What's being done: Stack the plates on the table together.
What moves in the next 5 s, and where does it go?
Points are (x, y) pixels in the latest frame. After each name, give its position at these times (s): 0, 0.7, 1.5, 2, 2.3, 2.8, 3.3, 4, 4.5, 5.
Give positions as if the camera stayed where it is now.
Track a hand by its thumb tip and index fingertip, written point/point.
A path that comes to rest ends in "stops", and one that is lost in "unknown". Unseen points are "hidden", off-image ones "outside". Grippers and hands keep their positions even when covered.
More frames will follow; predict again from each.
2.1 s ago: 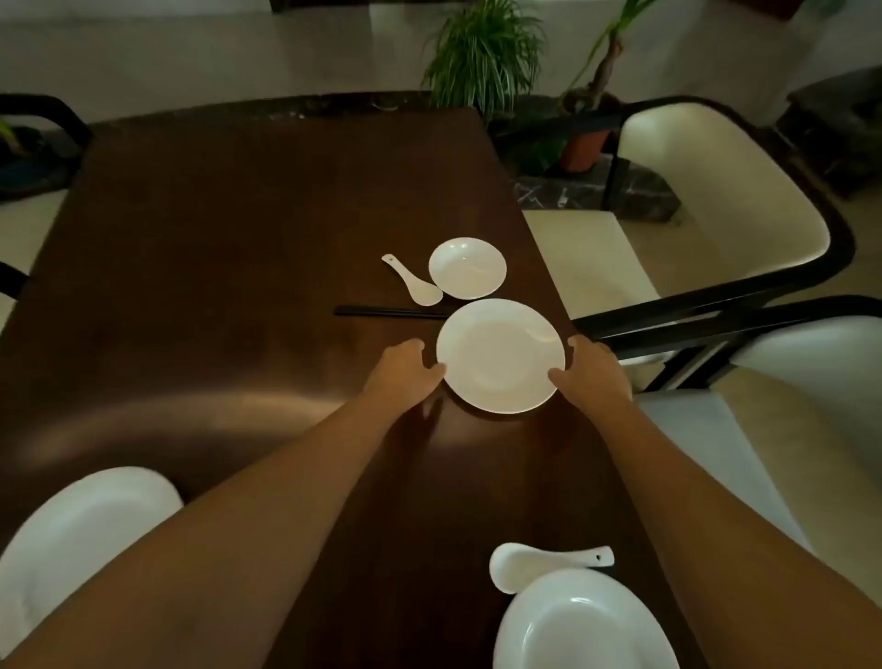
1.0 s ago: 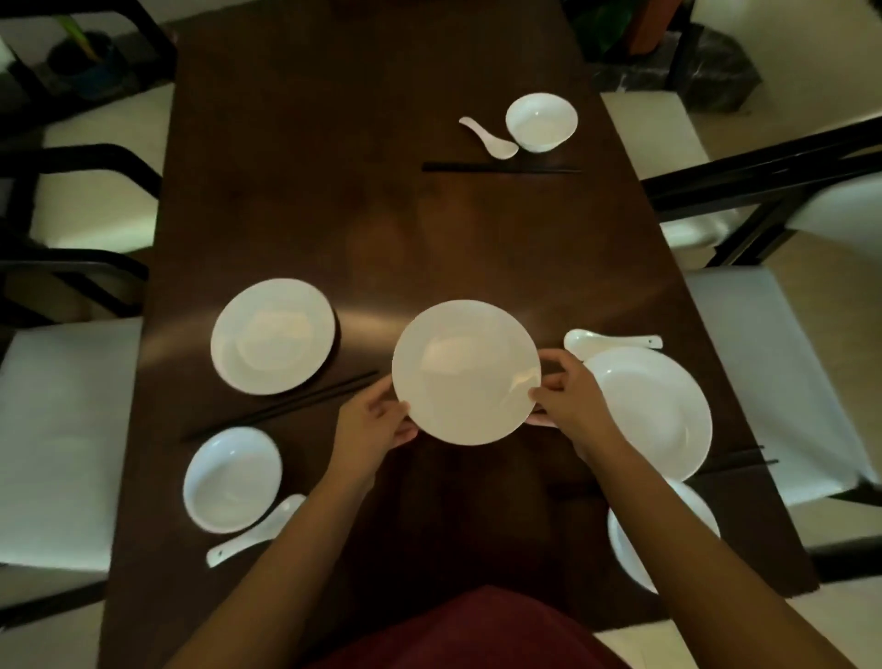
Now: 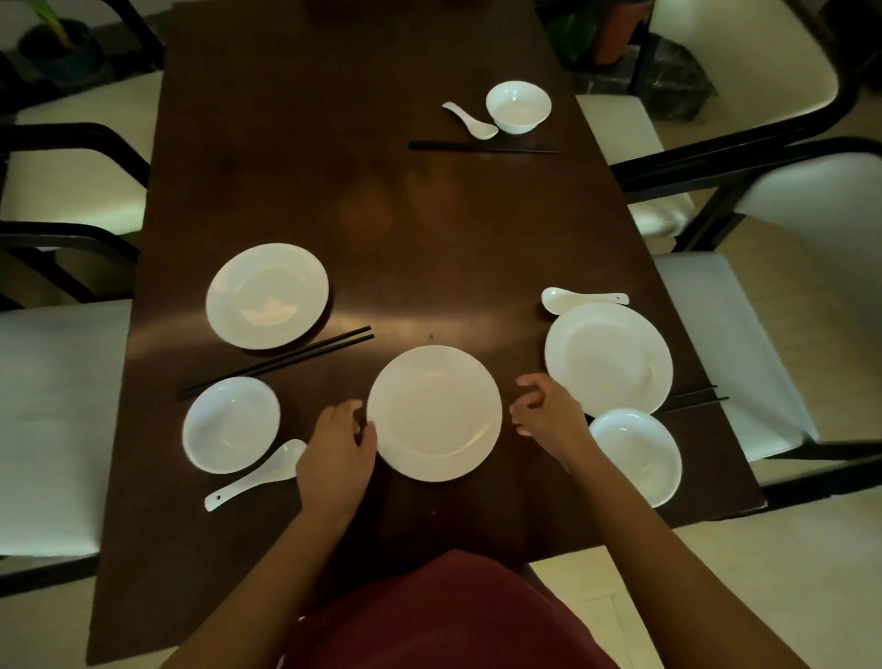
white plate: (608, 360) (594, 367) (568, 358) (531, 341) (457, 375) (431, 408) stops
white plate: (267, 295) (267, 295) (267, 295) (267, 295) (267, 295) (267, 295) (267, 295) (267, 295) (268, 298) (345, 324)
left hand: (380, 422)/(369, 399) (554, 398)/(564, 348) (532, 390)/(528, 351) (472, 352)/(466, 336) (394, 386)/(393, 365) (369, 423)/(369, 407) (363, 413)/(352, 385) (182, 291)/(172, 282) (215, 317)/(215, 305) (286, 344)/(287, 313)
right hand: (519, 399)/(520, 380) (655, 372)/(649, 344) (627, 352)/(624, 328) (588, 336)/(587, 300) (512, 364)/(512, 327) (478, 379)/(477, 361) (465, 378)/(468, 344) (297, 251)/(297, 226) (323, 277)/(318, 266) (420, 309)/(410, 291)

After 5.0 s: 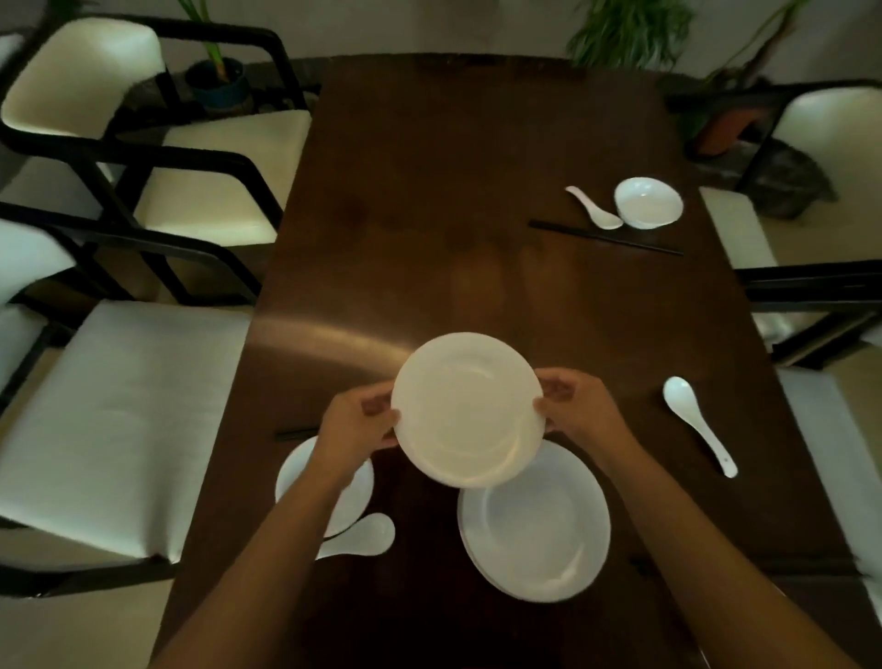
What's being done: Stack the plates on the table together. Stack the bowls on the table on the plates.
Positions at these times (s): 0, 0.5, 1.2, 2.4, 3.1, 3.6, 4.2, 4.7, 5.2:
white plate: (467, 410) (538, 519) (538, 521) (594, 602) stops
small white bowl: hidden hidden hidden (754, 641) (649, 586) (542, 517) (553, 513) stops
small white bowl: (324, 486) (324, 486) (324, 486) (324, 486) (324, 486) (324, 486) (324, 486) (325, 485) (370, 459)
left hand: (400, 415)/(405, 382) (461, 499)/(473, 474) (468, 510)/(464, 490) (717, 649)/(691, 588) (618, 622)/(600, 570) (511, 543)/(489, 493) (340, 535)/(335, 496) (291, 518)/(285, 483) (340, 485)/(334, 445)
right hand: (538, 403)/(529, 382) (582, 505)/(595, 485) (584, 502)/(592, 483) (797, 657)/(793, 600) (695, 599)/(676, 541) (589, 524)/(581, 475) (435, 512)/(419, 474) (361, 487)/(357, 450) (421, 469)/(420, 429)

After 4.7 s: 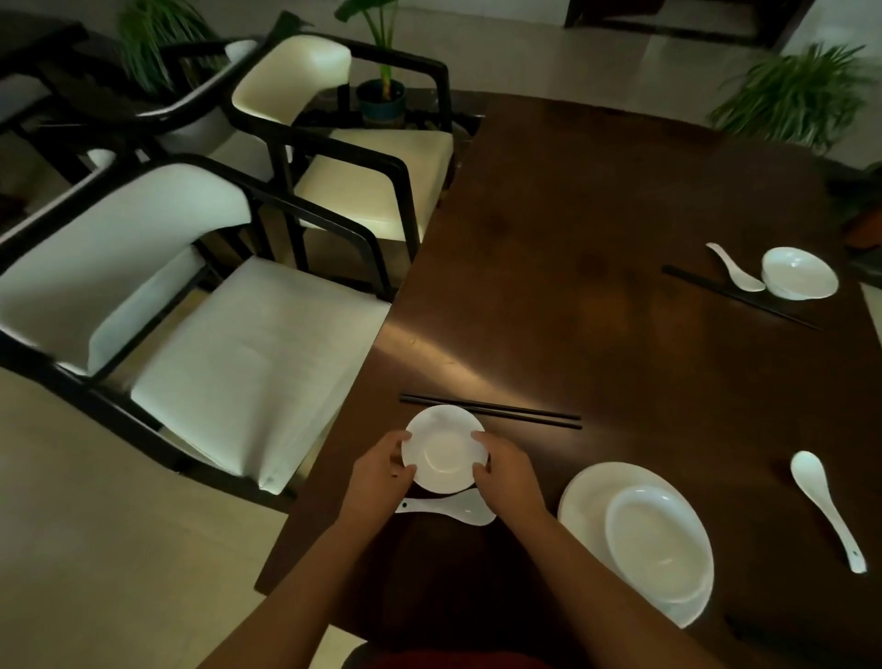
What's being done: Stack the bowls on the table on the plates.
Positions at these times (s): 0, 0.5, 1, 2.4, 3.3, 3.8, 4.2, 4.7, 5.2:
small white bowl: (445, 448) (501, 434) (662, 539) hidden hidden (719, 532) hidden hidden hidden
small white bowl: (799, 273) (799, 273) (799, 273) (799, 273) (793, 272) (808, 328) (663, 515) (645, 541) (647, 537)
left hand: (412, 467)/(410, 436) (468, 449)/(467, 414) (610, 530)/(614, 489) (829, 267)/(825, 245) (758, 266)/(760, 260) (768, 310)/(775, 298) (626, 506)/(627, 480) (616, 529)/(614, 493) (613, 527)/(606, 489)
right hand: (475, 461)/(474, 428) (544, 457)/(548, 422) (694, 569)/(714, 542) outside (824, 285)/(826, 274) (864, 343)/(870, 323) (730, 526)/(724, 504) (704, 548)/(699, 513) (708, 548)/(707, 515)

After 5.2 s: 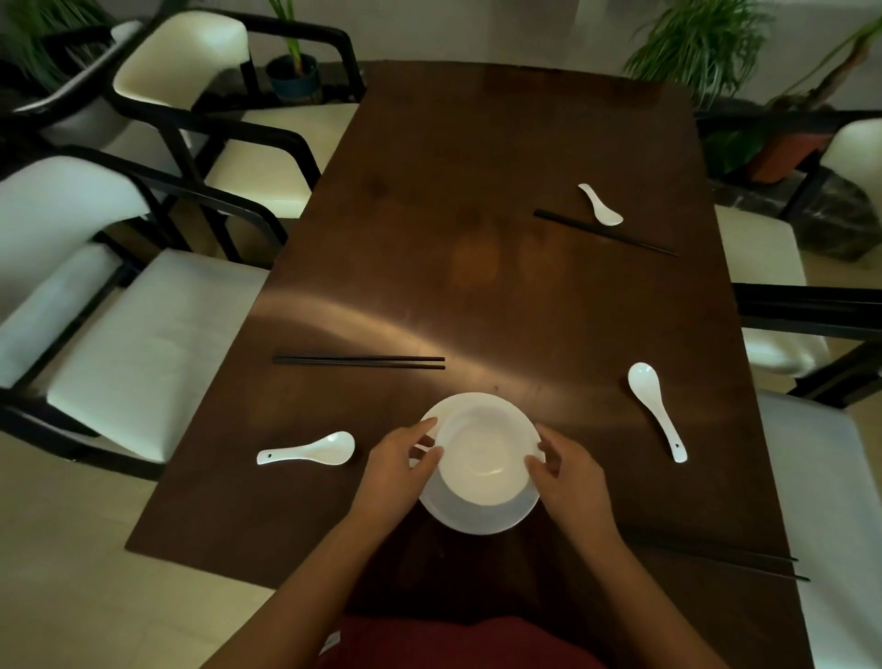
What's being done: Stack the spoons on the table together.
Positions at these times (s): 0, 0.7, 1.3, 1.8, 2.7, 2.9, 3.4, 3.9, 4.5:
white ceramic spoon: (311, 451) (321, 451) (371, 400) (519, 372) (566, 368) (579, 367) (574, 369) (586, 269) (561, 247)
white ceramic spoon: (656, 406) (656, 406) (656, 406) (656, 404) (572, 362) (573, 366) (569, 368) (580, 273) (557, 252)
left hand: (438, 445)/(438, 414) (295, 456)/(300, 440) (358, 414)/(372, 413) (501, 396)/(517, 390) (558, 385)/(575, 378) (564, 386)/(584, 382) (558, 396)/(577, 383) (574, 286)/(581, 279) (556, 265)/(561, 259)
right hand: (525, 453)/(533, 426) (340, 445)/(348, 421) (423, 375)/(416, 363) (676, 417)/(684, 413) (573, 377)/(575, 389) (572, 374)/(577, 397) (597, 336)/(600, 319) (630, 235)/(629, 235) (618, 224)/(623, 222)

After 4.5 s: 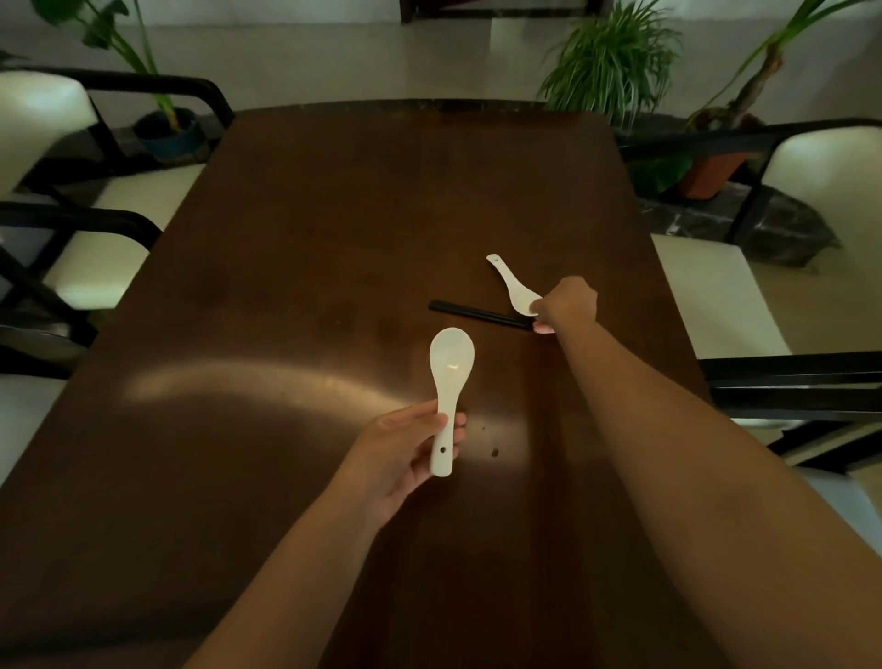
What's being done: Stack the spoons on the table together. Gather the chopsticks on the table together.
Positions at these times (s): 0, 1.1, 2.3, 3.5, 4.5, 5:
white ceramic spoon: (448, 393) outside hidden hidden hidden hidden
white ceramic spoon: (517, 290) outside outside outside stops
pair of black chopsticks: (102, 663) (102, 663) (102, 663) (128, 654) (212, 601) outside
left hand: (444, 422)/(454, 407) outside outside outside/(123, 600) (113, 653)/(138, 645) outside
right hand: (540, 310)/(548, 304) (372, 575)/(374, 573) outside (224, 666)/(225, 598) (279, 582)/(278, 554) outside

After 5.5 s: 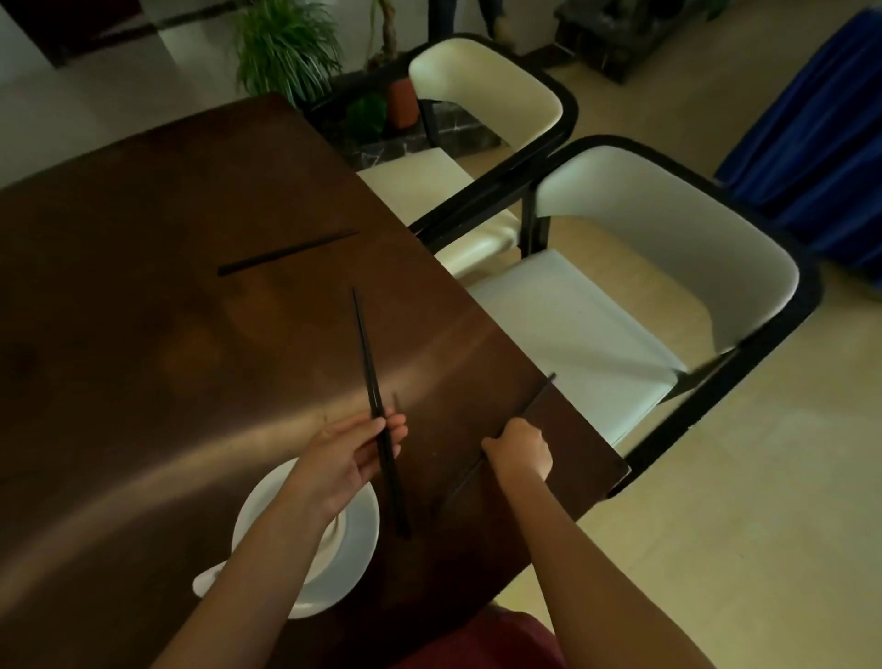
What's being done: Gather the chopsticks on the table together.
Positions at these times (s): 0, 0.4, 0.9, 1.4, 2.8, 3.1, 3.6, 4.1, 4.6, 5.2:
pair of black chopsticks: (379, 414) (368, 409) (376, 399) (366, 375) (221, 331) (222, 338) (164, 377) (174, 406) (96, 474) (125, 447)
pair of black chopsticks: (496, 441) (480, 406) (445, 401) (361, 364) (212, 315) (214, 322) (151, 364) (121, 412) outside (1, 539)
pair of black chopsticks: (287, 251) (287, 251) (287, 251) (287, 251) (292, 261) (301, 267) (260, 243) (232, 393) (167, 436) (190, 399)
left hand: (383, 423)/(393, 412) (373, 420)/(382, 408) (383, 399)/(394, 394) (378, 378)/(390, 364) (237, 340)/(244, 331) (237, 348)/(244, 339) (182, 377)/(200, 369) (209, 401)/(236, 394) (149, 451)/(183, 429) (114, 505)/(218, 474)
right hand: (486, 440)/(500, 444) (489, 441)/(499, 435) (441, 393)/(452, 397) (365, 364)/(371, 358) (326, 248)/(327, 245) (337, 260)/(337, 260) (315, 209)/(309, 213) (238, 293)/(231, 301) (161, 266)/(199, 234) (108, 319)/(94, 345)

